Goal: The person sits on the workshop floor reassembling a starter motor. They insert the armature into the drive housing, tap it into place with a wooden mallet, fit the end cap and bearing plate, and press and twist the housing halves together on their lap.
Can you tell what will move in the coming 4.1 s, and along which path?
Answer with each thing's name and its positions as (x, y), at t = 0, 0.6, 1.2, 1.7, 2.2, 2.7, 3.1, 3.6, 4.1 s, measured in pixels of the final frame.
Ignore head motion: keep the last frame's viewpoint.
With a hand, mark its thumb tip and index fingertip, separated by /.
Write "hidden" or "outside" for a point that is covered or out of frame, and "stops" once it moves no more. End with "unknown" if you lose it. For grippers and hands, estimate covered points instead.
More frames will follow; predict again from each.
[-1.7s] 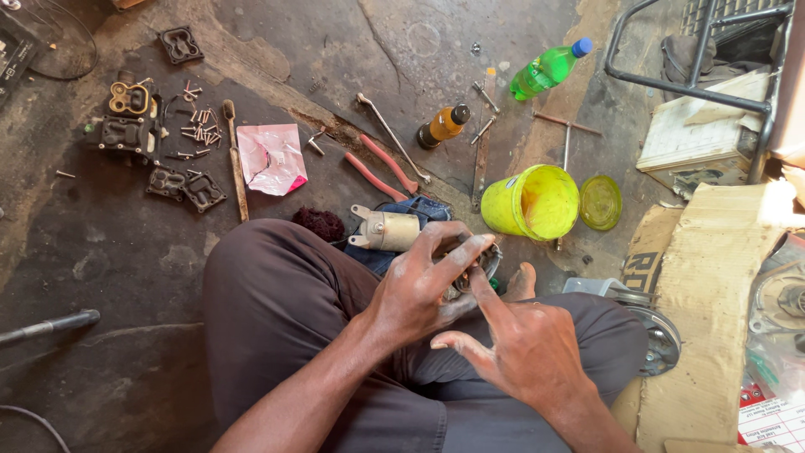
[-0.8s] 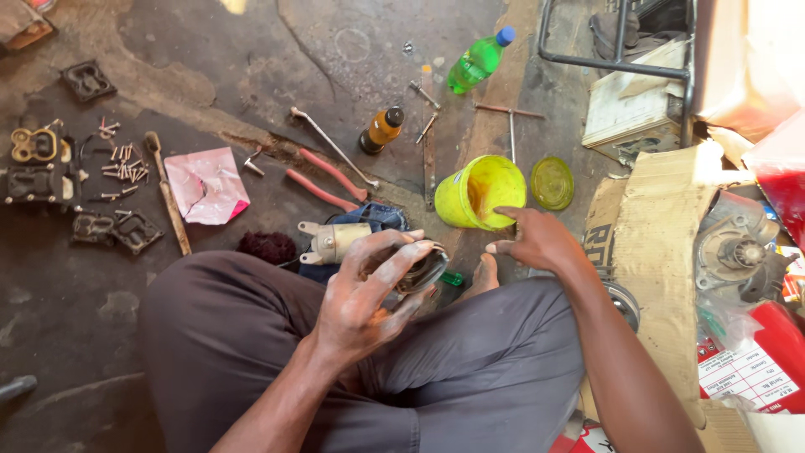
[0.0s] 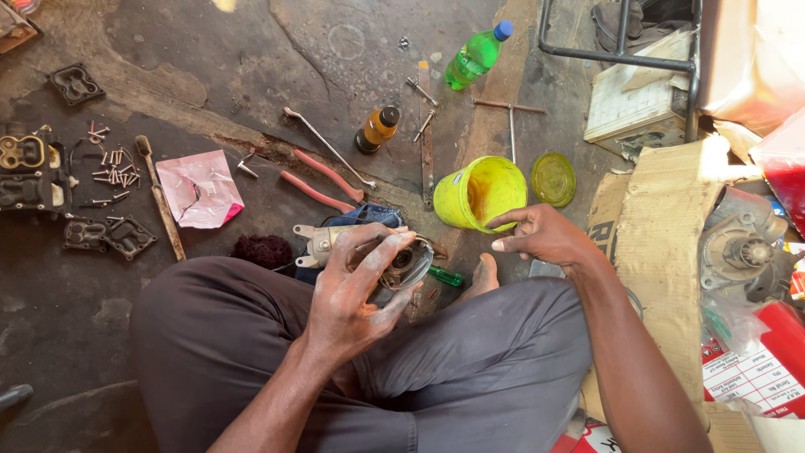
round silver motor end cap: (402, 263) (401, 260) (387, 247) (392, 248) (401, 254) (403, 257) (400, 254) (411, 264) (199, 185)
left hand: (415, 286)/(410, 235) (414, 284)/(406, 231) (400, 272)/(381, 218) (407, 278)/(386, 218) (415, 281)/(397, 219) (417, 282)/(393, 220) (409, 275)/(386, 220) (420, 287)/(400, 228) (253, 204)/(156, 157)
right hand: (495, 249)/(488, 229) (496, 244)/(483, 217) (494, 247)/(480, 222) (516, 252)/(486, 213) (436, 348)/(417, 250) (419, 358)/(418, 251) (406, 365)/(411, 244) (415, 343)/(418, 266) (395, 266)/(387, 230)

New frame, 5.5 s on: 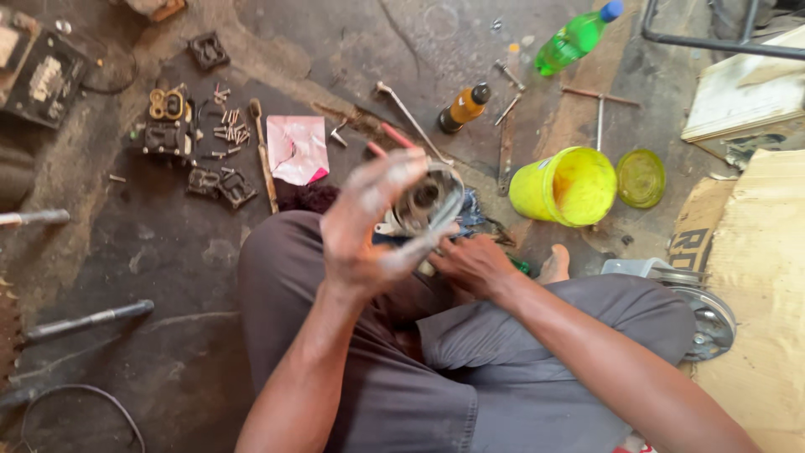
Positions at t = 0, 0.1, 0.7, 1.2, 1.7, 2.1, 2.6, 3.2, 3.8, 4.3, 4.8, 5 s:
round silver motor end cap: (426, 199) (439, 209) (450, 209) (454, 209) (451, 208) (456, 214) (457, 215) (459, 215) (452, 210) (457, 212) (460, 215) (463, 218)
wooden-handled screwdriver: hidden hidden (673, 324) (550, 282) (531, 297) (491, 322) (498, 320) (571, 245) (546, 261) (540, 250) (550, 261) (525, 296)
left hand: (451, 223)/(414, 165) (460, 231)/(433, 182) (467, 229)/(445, 182) (460, 232)/(460, 188) (463, 231)/(448, 184) (463, 241)/(458, 192) (466, 241)/(457, 192) (473, 239)/(451, 187) (477, 243)/(441, 174) (474, 244)/(453, 178) (471, 243)/(462, 187) (468, 245)/(470, 195)
right hand: (452, 265)/(436, 252) (444, 264)/(439, 258) (616, 285)/(655, 284) (524, 247)/(551, 239) (507, 262)/(534, 252) (502, 311)/(489, 279) (507, 310)/(501, 274) (530, 238)/(547, 233) (510, 254)/(535, 239) (512, 259)/(531, 232) (509, 253)/(533, 233) (504, 274)/(521, 256)

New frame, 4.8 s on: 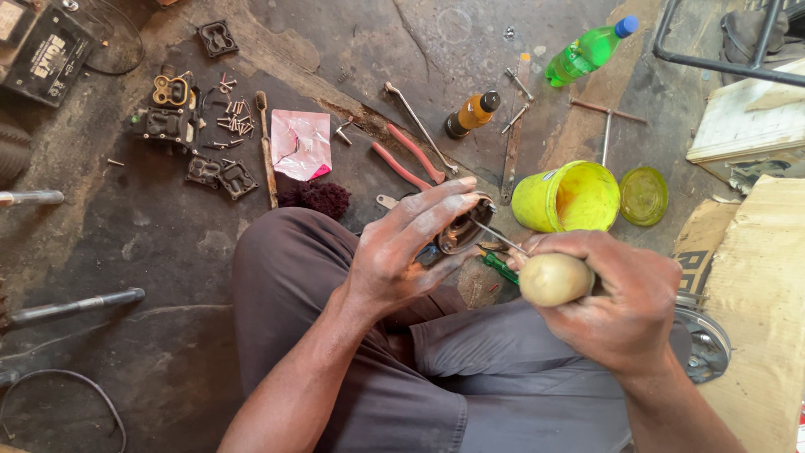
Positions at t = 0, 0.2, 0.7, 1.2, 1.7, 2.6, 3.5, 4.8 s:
round silver motor end cap: (464, 224) (468, 228) (468, 230) (466, 229) (474, 233) (474, 252) (468, 247) (460, 255)
wooden-handled screwdriver: (553, 277) (526, 311) (532, 323) (532, 315) (556, 261) (554, 254) (550, 295) (549, 309)
left hand: (473, 253)/(469, 196) (470, 255)/(476, 205) (474, 260)/(475, 207) (479, 260)/(466, 192) (482, 276)/(476, 194) (466, 296)/(471, 201) (453, 278)/(451, 181) (438, 216)/(463, 203)
right hand: (512, 266)/(538, 247) (506, 288)/(525, 270) (507, 286)/(526, 279) (506, 286)/(525, 274) (526, 265)/(545, 244) (528, 272)/(541, 245) (529, 302)/(536, 275) (576, 311)/(532, 272)

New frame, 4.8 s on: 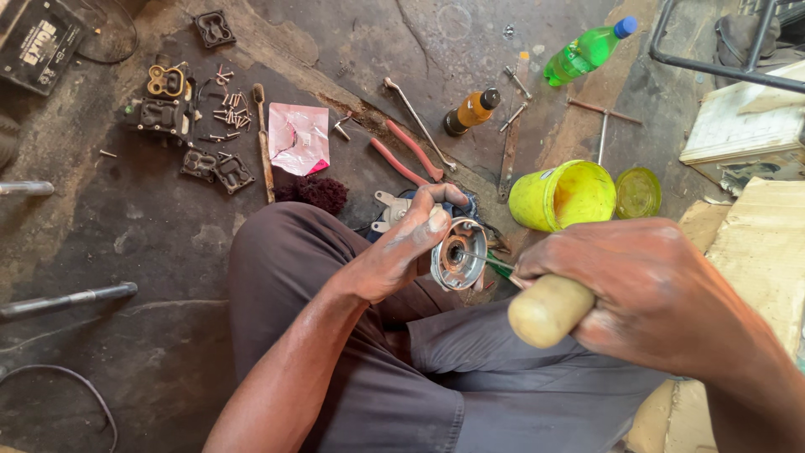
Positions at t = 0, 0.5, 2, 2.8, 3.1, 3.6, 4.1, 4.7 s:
round silver motor end cap: (459, 253) (457, 249) (462, 257) (469, 264) (468, 261) (465, 260) (462, 272) (409, 185)
wooden-handled screwdriver: (548, 307) (528, 289) (532, 340) (525, 356) (540, 352) (533, 353) (539, 352) (609, 246)
left hand: (438, 213)/(462, 201) (439, 204)/(462, 209) (461, 204)/(479, 242) (469, 219)/(474, 211) (466, 227)/(467, 208) (466, 248)/(463, 200) (453, 279)/(461, 199) (399, 202)/(376, 131)
right hand: (574, 309)/(532, 270) (550, 288)/(512, 255) (540, 314)/(528, 294) (537, 325)/(529, 306) (527, 320)/(517, 299) (532, 311)/(518, 293) (512, 317)/(516, 305) (560, 254)/(564, 248)

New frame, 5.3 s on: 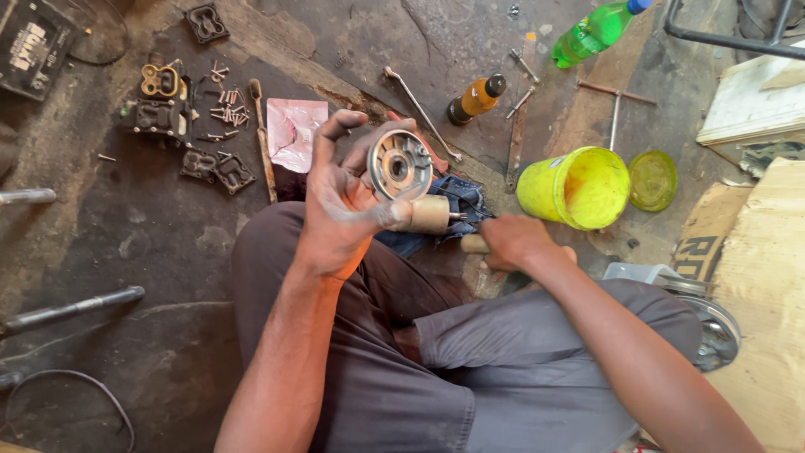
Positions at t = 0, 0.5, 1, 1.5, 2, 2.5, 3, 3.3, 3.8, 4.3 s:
round silver motor end cap: (400, 166) (448, 199) (492, 220) (572, 195) (638, 188) (673, 191) (553, 195) (563, 191) (586, 204) (598, 231)
beige cylindrical motor body with armature: (423, 214) (423, 214) (423, 214) (405, 210) (404, 210) (398, 226) (376, 320) (474, 286) (497, 286) (502, 304)
wooden-handled screwdriver: (479, 244) (455, 264) stops
left hand: (407, 212)/(361, 117) (455, 248)/(424, 150) (499, 278)/(487, 175) (400, 238)/(404, 188) (390, 214)/(406, 189) (416, 268)/(399, 199) (417, 376)/(369, 290) (497, 333)/(481, 254) (506, 329)/(506, 254) (504, 337)/(508, 273)
right hand: (492, 263)/(493, 245) (484, 263)/(473, 212) (512, 258)/(488, 204) (595, 233)/(567, 191) (648, 228)/(629, 190) (677, 232)/(659, 205) (571, 230)/(558, 200) (582, 227)/(571, 193) (594, 244)/(593, 205) (599, 273)/(599, 219)

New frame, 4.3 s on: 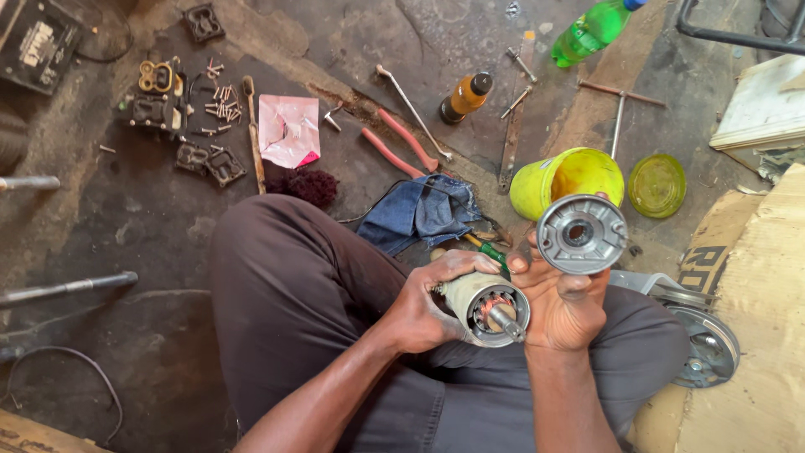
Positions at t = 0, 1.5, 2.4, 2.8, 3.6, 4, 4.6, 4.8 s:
round silver motor end cap: (581, 234) (534, 299) (524, 310) (522, 310) (514, 334) (514, 345) (503, 370) (501, 376)
beige cylindrical motor body with armature: (484, 306) (476, 295) (475, 301) (472, 304) (470, 309) (470, 313) (468, 324) (468, 329)
left hand: (485, 339)/(491, 275) (488, 343)/(488, 266) (486, 351)/(488, 272) (487, 355)/(491, 276) (482, 362)/(493, 285) (478, 368)/(489, 288) (475, 378)/(484, 300) (473, 380)/(486, 299)
right hand: (579, 277)/(585, 221) (553, 339)/(551, 274) (546, 337)/(535, 285) (542, 341)/(534, 283) (530, 382)/(518, 301) (513, 394)/(517, 310) (508, 429)/(523, 327) (505, 427)/(515, 329)

